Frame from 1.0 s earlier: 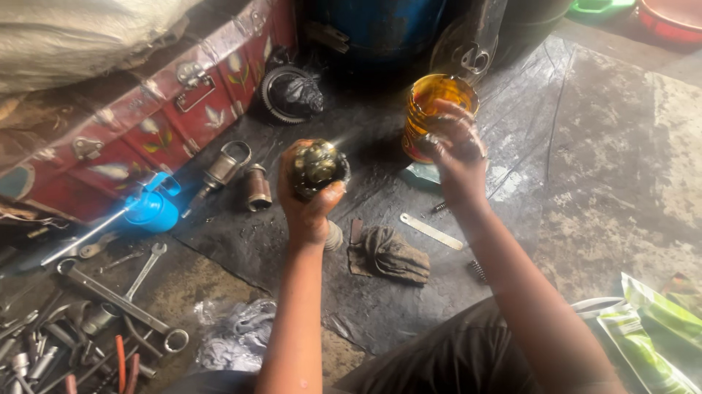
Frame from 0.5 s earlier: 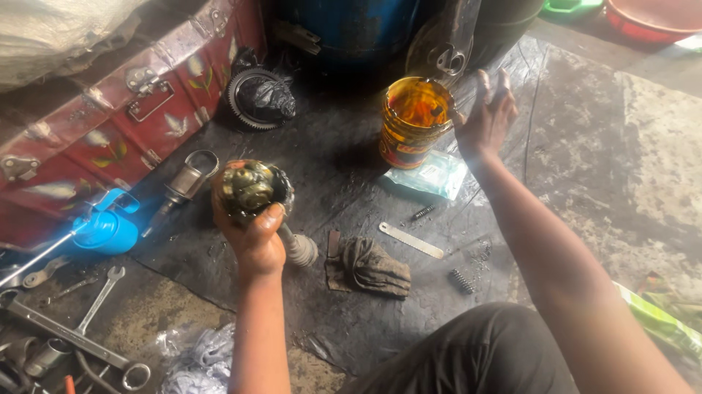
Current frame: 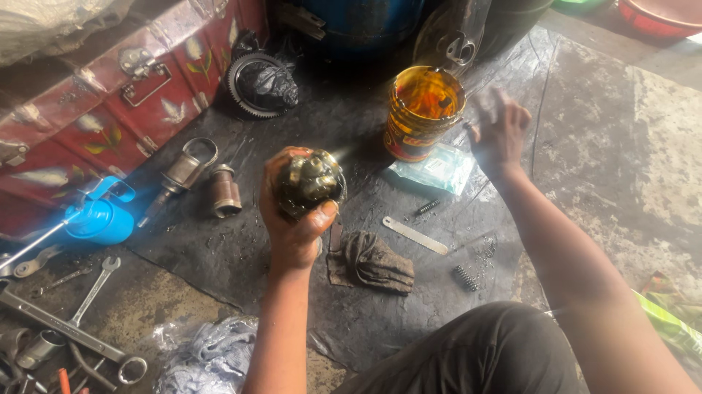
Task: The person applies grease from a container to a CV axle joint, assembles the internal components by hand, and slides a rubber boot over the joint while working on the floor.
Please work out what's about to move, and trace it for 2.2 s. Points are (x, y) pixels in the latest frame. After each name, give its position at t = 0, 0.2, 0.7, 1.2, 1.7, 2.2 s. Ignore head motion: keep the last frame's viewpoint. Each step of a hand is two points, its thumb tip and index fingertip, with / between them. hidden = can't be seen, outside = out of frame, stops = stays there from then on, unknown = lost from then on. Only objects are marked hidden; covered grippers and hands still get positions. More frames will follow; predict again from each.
greasy CV axle joint: (308, 183) (317, 186) (314, 184) (318, 185) (320, 185) (258, 179)
left hand: (329, 209)/(306, 157) (336, 211)/(313, 159) (328, 213)/(309, 159) (334, 213)/(315, 160) (335, 211)/(314, 159) (298, 185)/(238, 149)
right hand: (468, 125)/(477, 94) (469, 106)/(506, 70) (441, 143)/(458, 113) (472, 99)/(460, 74) (426, 115)/(452, 56) (410, 150)/(463, 96)

